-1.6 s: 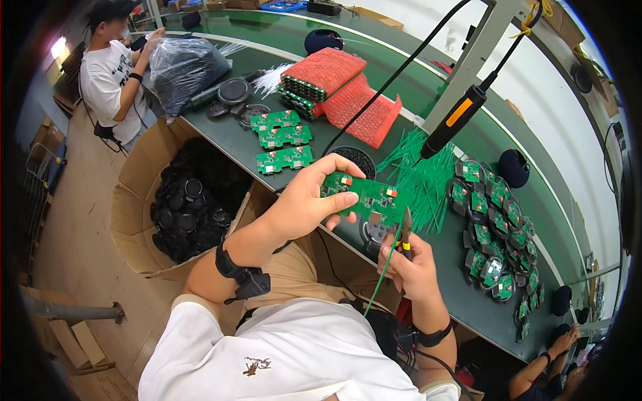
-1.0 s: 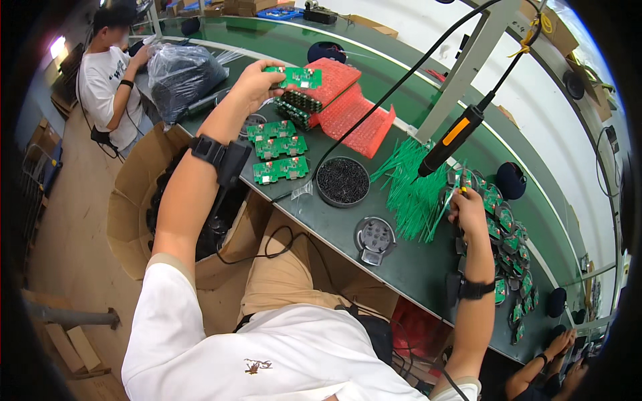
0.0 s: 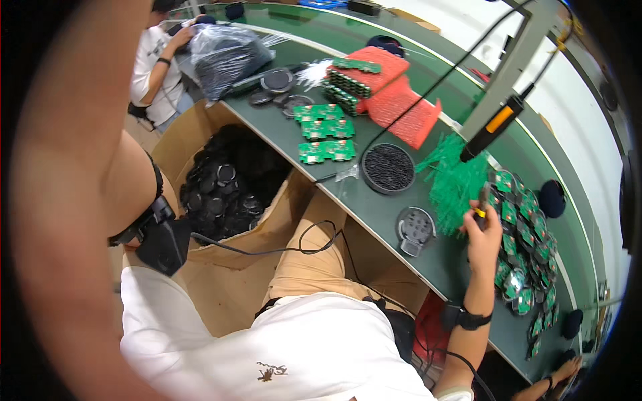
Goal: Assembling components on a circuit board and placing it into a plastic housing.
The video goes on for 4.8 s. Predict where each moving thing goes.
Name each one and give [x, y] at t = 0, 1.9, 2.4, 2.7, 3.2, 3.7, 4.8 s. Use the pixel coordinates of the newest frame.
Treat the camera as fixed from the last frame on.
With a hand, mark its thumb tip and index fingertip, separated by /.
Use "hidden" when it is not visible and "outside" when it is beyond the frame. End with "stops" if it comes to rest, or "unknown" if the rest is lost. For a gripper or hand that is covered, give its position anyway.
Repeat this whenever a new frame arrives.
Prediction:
yellow and black cutting pliers: [481, 209] hidden hidden hidden [525, 144] [470, 117] [468, 112]
white zip tie: hidden hidden [464, 71] [464, 71] [464, 71] [464, 88] hidden
navy round speaker: [385, 46] [385, 46] [385, 46] [385, 46] [385, 46] [453, 73] hidden

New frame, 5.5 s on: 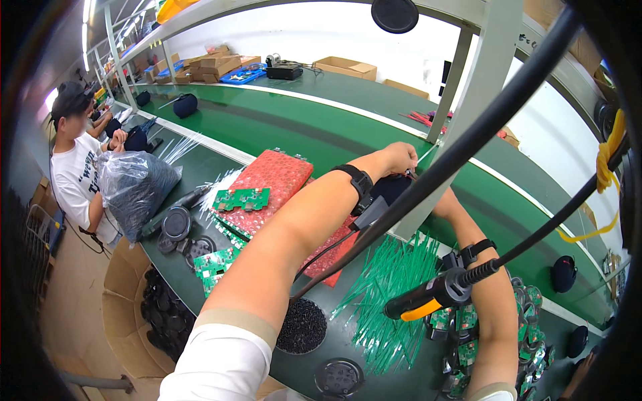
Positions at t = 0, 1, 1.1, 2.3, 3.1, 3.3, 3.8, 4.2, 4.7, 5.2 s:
yellow and black cutting pliers: [411, 175] [521, 175] [520, 172] [437, 327] [432, 316] [441, 321] [410, 322] [397, 340] stops
green circuit board: [245, 309] [245, 309] [245, 309] [245, 309] [245, 309] [245, 309] [248, 298] [302, 370] outside [393, 375]
green circuit board: [218, 314] [218, 314] [218, 314] [218, 314] [218, 314] [218, 314] [221, 306] [265, 370] [303, 392] [230, 298]
white zip tie: [426, 154] [231, 116] [210, 132] [216, 181] hidden hidden hidden hidden hidden hidden
navy round speaker: [393, 188] [346, 271] stops
left hand: [417, 165]/[416, 166] [247, 135]/[249, 138] [225, 146]/[227, 149] [216, 189]/[218, 189] [242, 324]/[244, 316] [247, 324]/[248, 320] [221, 308]/[207, 297] [261, 363]/[266, 352] [309, 391]/[298, 382] [239, 303]/[225, 289]
right hand: [418, 189]/[415, 183] [507, 175]/[507, 177] [509, 173]/[509, 176] [437, 335]/[426, 319] [444, 321]/[427, 309] [451, 323]/[430, 321] [406, 337]/[418, 321] [398, 353]/[412, 336] [325, 398]/[335, 391] [388, 377]/[394, 360]

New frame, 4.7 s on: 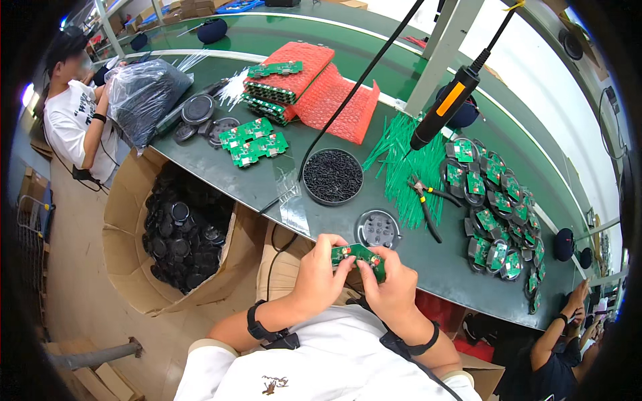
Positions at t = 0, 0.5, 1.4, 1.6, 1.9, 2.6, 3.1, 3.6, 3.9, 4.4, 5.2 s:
green circuit board: [373, 263] [426, 232] [402, 235] [409, 231] [407, 229] [388, 232] [377, 240] [379, 231] hidden hidden hidden
green circuit board: [344, 256] [258, 168] stops
round black plastic housing: [377, 230] [377, 230] [377, 230] [377, 230] [377, 230] [378, 234] [376, 239] [378, 237] [380, 248] [376, 251] [375, 255]
left hand: [349, 256]/[339, 243] [268, 173]/[255, 158] [384, 228]/[387, 217] [390, 244]/[396, 228] [394, 242]/[396, 230] [372, 268]/[371, 224] [369, 270]/[376, 233] [378, 249]/[377, 228] [375, 254]/[377, 234] [368, 255]/[370, 238] [361, 255]/[369, 240]
right hand: [366, 262]/[376, 250] [423, 232]/[425, 215] [403, 251]/[404, 213] [407, 226]/[407, 221] [408, 224]/[403, 216] [392, 233]/[392, 214] [387, 244]/[384, 229] [393, 248]/[390, 230] [387, 259]/[384, 239] [383, 261]/[379, 242] [382, 263]/[378, 243]

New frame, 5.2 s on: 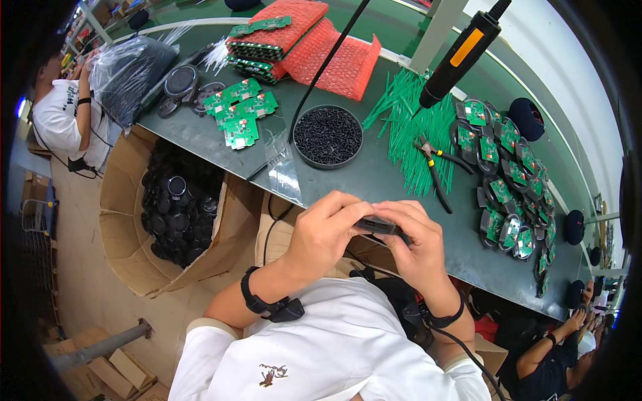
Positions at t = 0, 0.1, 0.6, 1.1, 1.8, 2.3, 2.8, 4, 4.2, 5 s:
green circuit board: hidden hidden hidden hidden [371, 196] [373, 213] stops
black and orange electric screwdriver: [459, 59] [459, 59] [459, 59] [459, 59] [459, 59] [459, 59] [459, 59] [459, 59] [459, 59] [459, 75]
left hand: [360, 225]/[369, 208] [361, 224]/[368, 207] [360, 222]/[366, 206] [365, 232]/[374, 209] [360, 220]/[372, 203] [363, 258]/[366, 217] [364, 256]/[364, 216] [356, 230]/[357, 203] [333, 142]/[329, 137] [338, 163]/[338, 158]
right hand: [385, 234]/[379, 211] [385, 233]/[380, 210] [385, 232]/[377, 209] [389, 232]/[379, 211] [390, 223]/[379, 203] [396, 234]/[380, 211] [378, 223]/[378, 203] [426, 201]/[431, 189] [432, 184]/[447, 181] [445, 82]/[450, 54]

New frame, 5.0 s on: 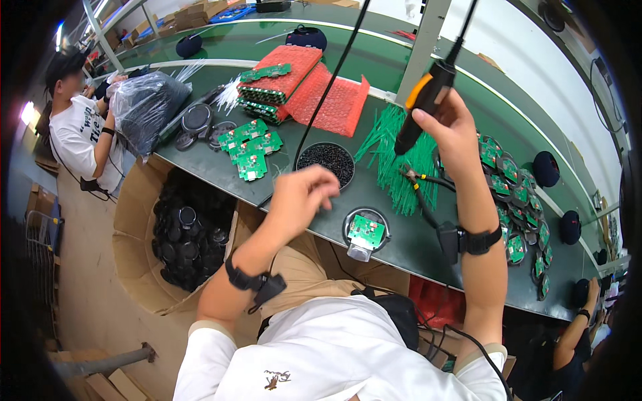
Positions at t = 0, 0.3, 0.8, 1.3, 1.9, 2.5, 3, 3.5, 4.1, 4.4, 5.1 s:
green circuit board: [366, 231] [366, 231] [366, 231] [365, 232] [367, 232] [367, 232] [367, 231] [367, 232] [367, 233] [401, 229] [555, 281]
round black plastic housing: [365, 232] [365, 232] [365, 232] [364, 235] [366, 235] [365, 235] [365, 234] [365, 236] [366, 235] [399, 231] [554, 282]
black and orange electric screwdriver: [425, 105] [440, 149] [422, 153] [414, 157] [415, 161] [413, 162] [409, 161] [403, 166] [430, 114] [426, 68] [426, 68]
left hand: [333, 190]/[334, 186] [338, 225]/[337, 218] [355, 220]/[356, 210] [357, 222]/[357, 213] [361, 234]/[363, 209] [362, 233]/[363, 210] [363, 234]/[362, 211] [364, 235]/[362, 213] [363, 265]/[374, 213] [386, 260]/[397, 211] [360, 235]/[364, 225]
right hand: [415, 113]/[420, 88] [419, 141]/[413, 120] [388, 149]/[392, 132] [382, 156]/[387, 140] [376, 162]/[384, 149] [375, 163]/[382, 146] [370, 172]/[377, 155] [366, 183]/[373, 166] [426, 157]/[439, 138] [417, 221]/[418, 207] [555, 284]/[559, 285]

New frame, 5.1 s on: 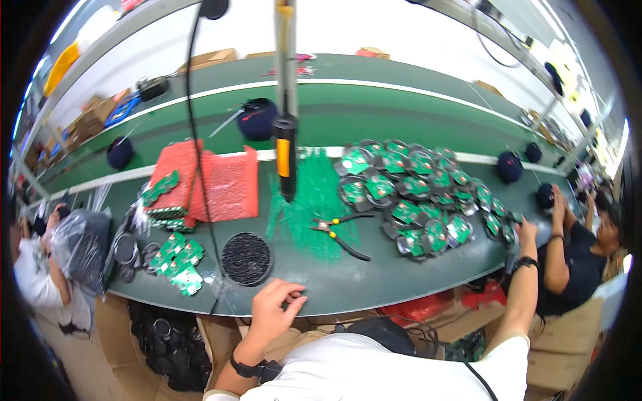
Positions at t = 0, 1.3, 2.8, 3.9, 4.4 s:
yellow and black cutting pliers: [331, 228] [371, 124] [315, 105] [291, 98] [292, 99]
navy round speaker: [258, 119] [258, 119] [264, 124] [272, 118] [282, 119]
left hand: [303, 298]/[302, 289] [236, 127]/[234, 121] [275, 109]/[273, 107] [271, 93]/[272, 95] [283, 94]/[282, 94]
right hand: [518, 221]/[522, 218] [398, 128]/[384, 139] [316, 114]/[317, 106] [302, 108]/[292, 96] [302, 102]/[302, 97]

